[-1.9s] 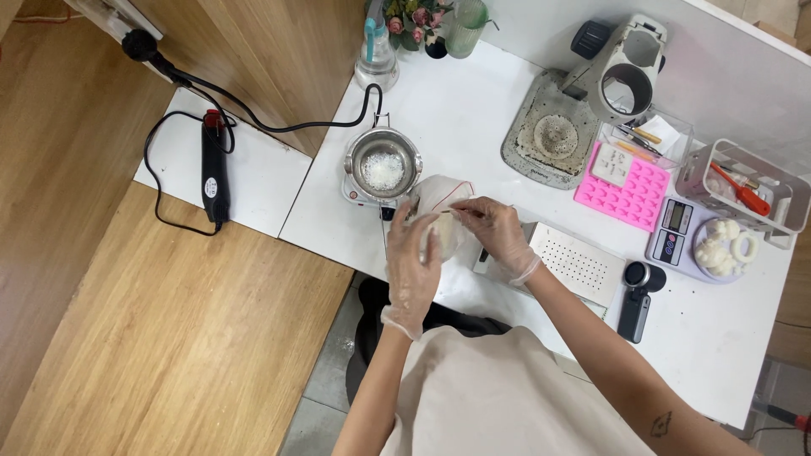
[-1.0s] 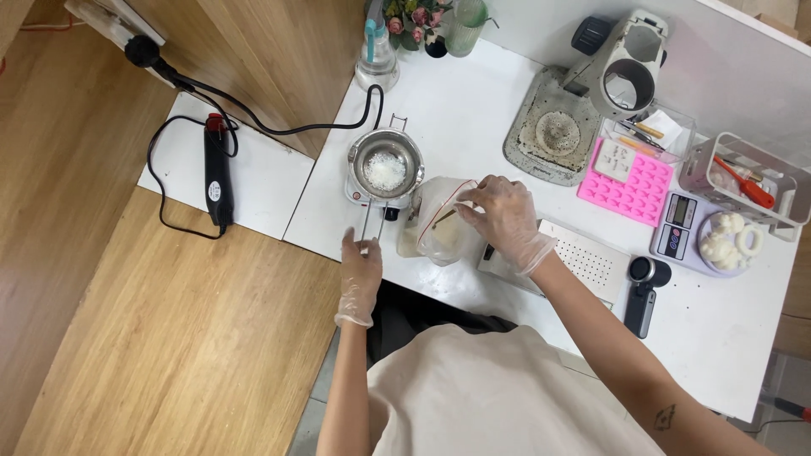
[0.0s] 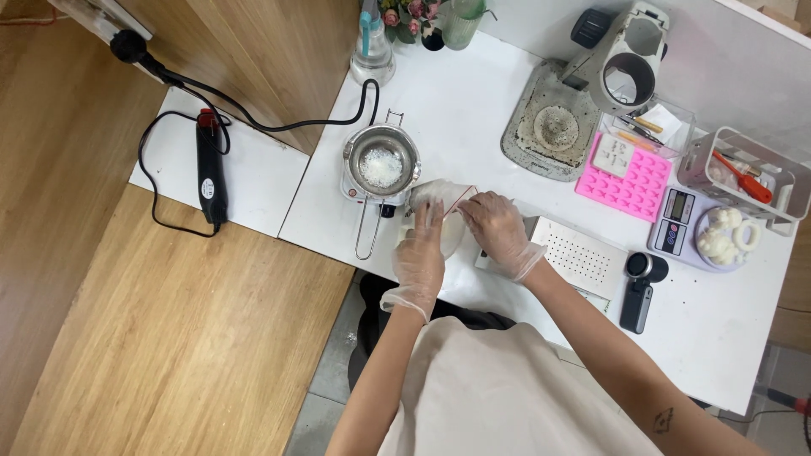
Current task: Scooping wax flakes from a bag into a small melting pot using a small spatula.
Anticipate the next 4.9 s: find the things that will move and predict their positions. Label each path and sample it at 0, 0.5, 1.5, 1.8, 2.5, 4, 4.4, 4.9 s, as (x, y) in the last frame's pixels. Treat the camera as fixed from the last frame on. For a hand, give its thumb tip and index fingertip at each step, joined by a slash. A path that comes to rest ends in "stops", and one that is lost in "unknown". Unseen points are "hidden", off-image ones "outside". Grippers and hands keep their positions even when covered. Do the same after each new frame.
small gold spoon spatula: (454, 210) (456, 211) (438, 139) (413, 148) hidden (446, 141) (432, 154) (460, 214)
left hand: (427, 243)/(439, 203) (438, 249)/(440, 206) (427, 249)/(422, 201) stops
right hand: (463, 210)/(463, 209) (465, 208)/(463, 209) (475, 113)/(466, 120) (415, 150)/(415, 145) (457, 215)/(456, 213) (482, 116)/(474, 123) (452, 150)/(445, 148) (472, 212)/(473, 211)

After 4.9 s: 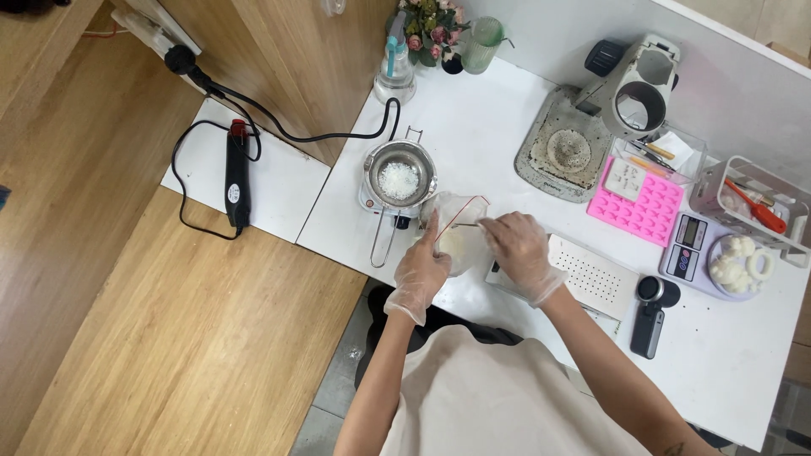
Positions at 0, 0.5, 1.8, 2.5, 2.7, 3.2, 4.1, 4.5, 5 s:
small gold spoon spatula: (471, 225) (460, 228) (459, 149) (503, 203) (478, 230) (466, 229) (486, 196) (434, 155) (442, 173)
right hand: (483, 225)/(485, 223) (474, 224)/(473, 226) (496, 127)/(487, 137) (540, 189)/(534, 197) (488, 233)/(486, 231) (478, 225)/(475, 226) (528, 181)/(526, 202) (455, 148)/(453, 151) (456, 180)/(453, 176)

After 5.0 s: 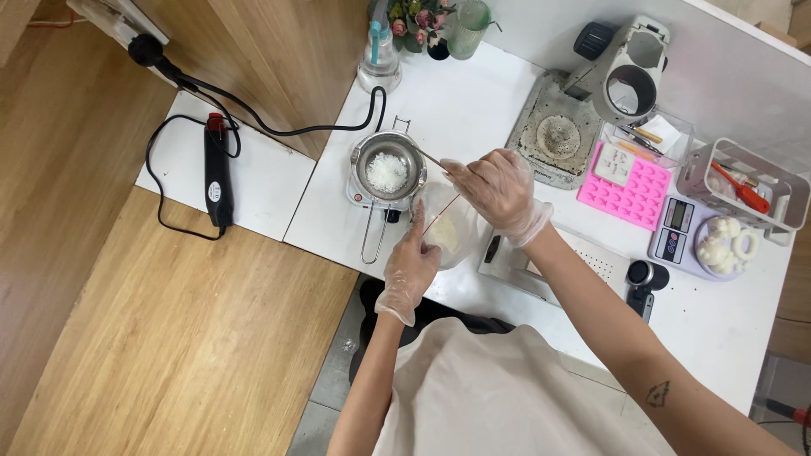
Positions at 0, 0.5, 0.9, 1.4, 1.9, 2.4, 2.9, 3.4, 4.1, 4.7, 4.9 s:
small gold spoon spatula: (436, 162) (487, 205) (454, 225) (469, 216) (489, 209) (442, 147) (472, 162) (452, 217) (461, 216) (482, 207) (476, 192)
left hand: (433, 249)/(420, 201) (436, 248)/(421, 199) (447, 252)/(437, 203) (451, 244)/(433, 201) (424, 233)/(418, 200) (419, 236)/(416, 203) (422, 234)/(411, 203) (420, 236)/(416, 217) (429, 233)/(420, 208) (412, 231)/(417, 203) (414, 230)/(418, 201)
right hand: (451, 169)/(447, 164) (516, 191)/(520, 197) (467, 221)/(470, 224) (495, 205)/(491, 208) (526, 196)/(519, 202) (481, 132)/(473, 139) (510, 150)/(509, 164) (457, 216)/(460, 221) (480, 208)/(476, 210) (518, 193)/(514, 198) (515, 173)/(514, 179)

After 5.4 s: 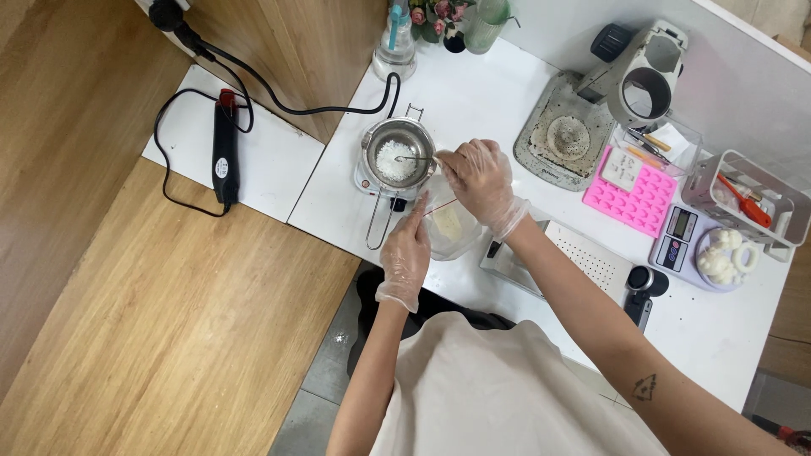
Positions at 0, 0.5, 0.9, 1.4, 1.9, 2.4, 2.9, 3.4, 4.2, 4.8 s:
small gold spoon spatula: (422, 158) (496, 210) (459, 207) (460, 215) (474, 208) (485, 209) (436, 142) (488, 166) (457, 227) (470, 220)
left hand: (421, 223)/(427, 194) (423, 225)/(428, 195) (434, 226)/(438, 197) (437, 231)/(442, 198) (427, 230)/(431, 196) (418, 228)/(422, 195) (417, 226)/(421, 194) (414, 224)/(406, 190) (442, 242)/(443, 209) (431, 234)/(438, 206)
right hand: (440, 156)/(443, 160) (533, 200)/(535, 210) (462, 209)/(463, 212) (475, 211)/(473, 211) (504, 197)/(499, 200) (526, 190)/(520, 195) (470, 124)/(471, 133) (526, 162)/(525, 171) (473, 222)/(474, 227) (497, 214)/(493, 219)

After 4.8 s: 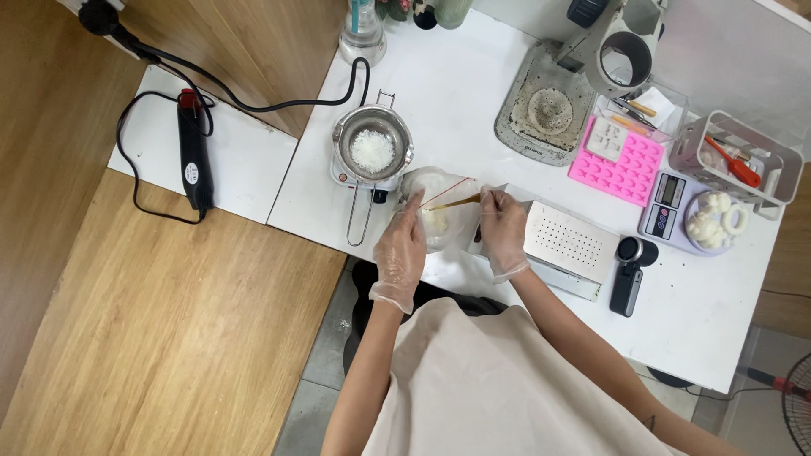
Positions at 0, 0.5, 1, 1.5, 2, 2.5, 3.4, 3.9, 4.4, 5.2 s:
small gold spoon spatula: (456, 203) (473, 200) (424, 138) (487, 186) (435, 194) (441, 194) (445, 139) (425, 146) (443, 199) (451, 196)
left hand: (417, 220)/(422, 191) (408, 215)/(415, 184) (409, 218)/(417, 188) (418, 217)/(413, 186) (404, 220)/(408, 193) (420, 233)/(412, 188) (421, 229)/(409, 184) (417, 231)/(407, 184) (415, 236)/(405, 179) (420, 237)/(415, 179)
right hand: (484, 194)/(480, 200) (512, 187)/(505, 198) (461, 124)/(456, 133) (526, 177)/(524, 193) (448, 188)/(450, 190) (459, 183)/(459, 186) (492, 114)/(485, 125) (452, 135)/(454, 143) (457, 196)/(460, 202) (480, 184)/(476, 184)

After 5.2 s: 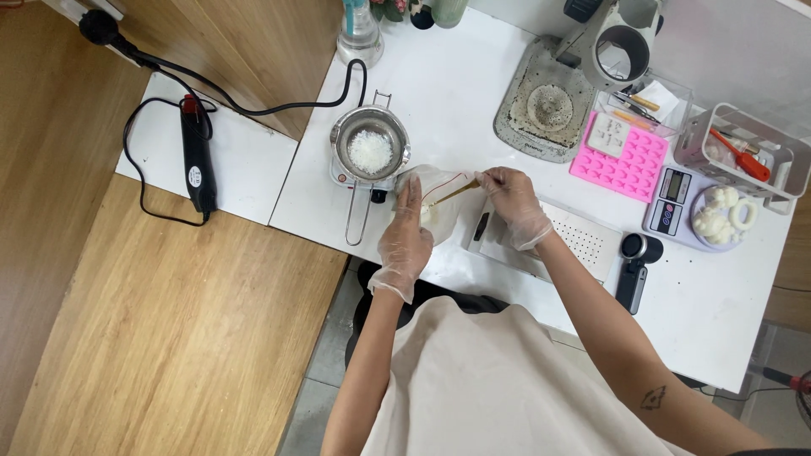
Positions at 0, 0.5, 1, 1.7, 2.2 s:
small gold spoon spatula: (454, 193) (470, 172) (400, 129) (454, 199) (454, 187)
left hand: (422, 234)/(417, 176) (415, 234)/(406, 179) (417, 234)/(407, 180) (414, 234)/(404, 180) (403, 234)/(405, 186)
right hand: (483, 180)/(479, 181) (508, 151)/(505, 160) (420, 113)/(430, 120) (478, 187)/(486, 191) (479, 183)/(487, 192)

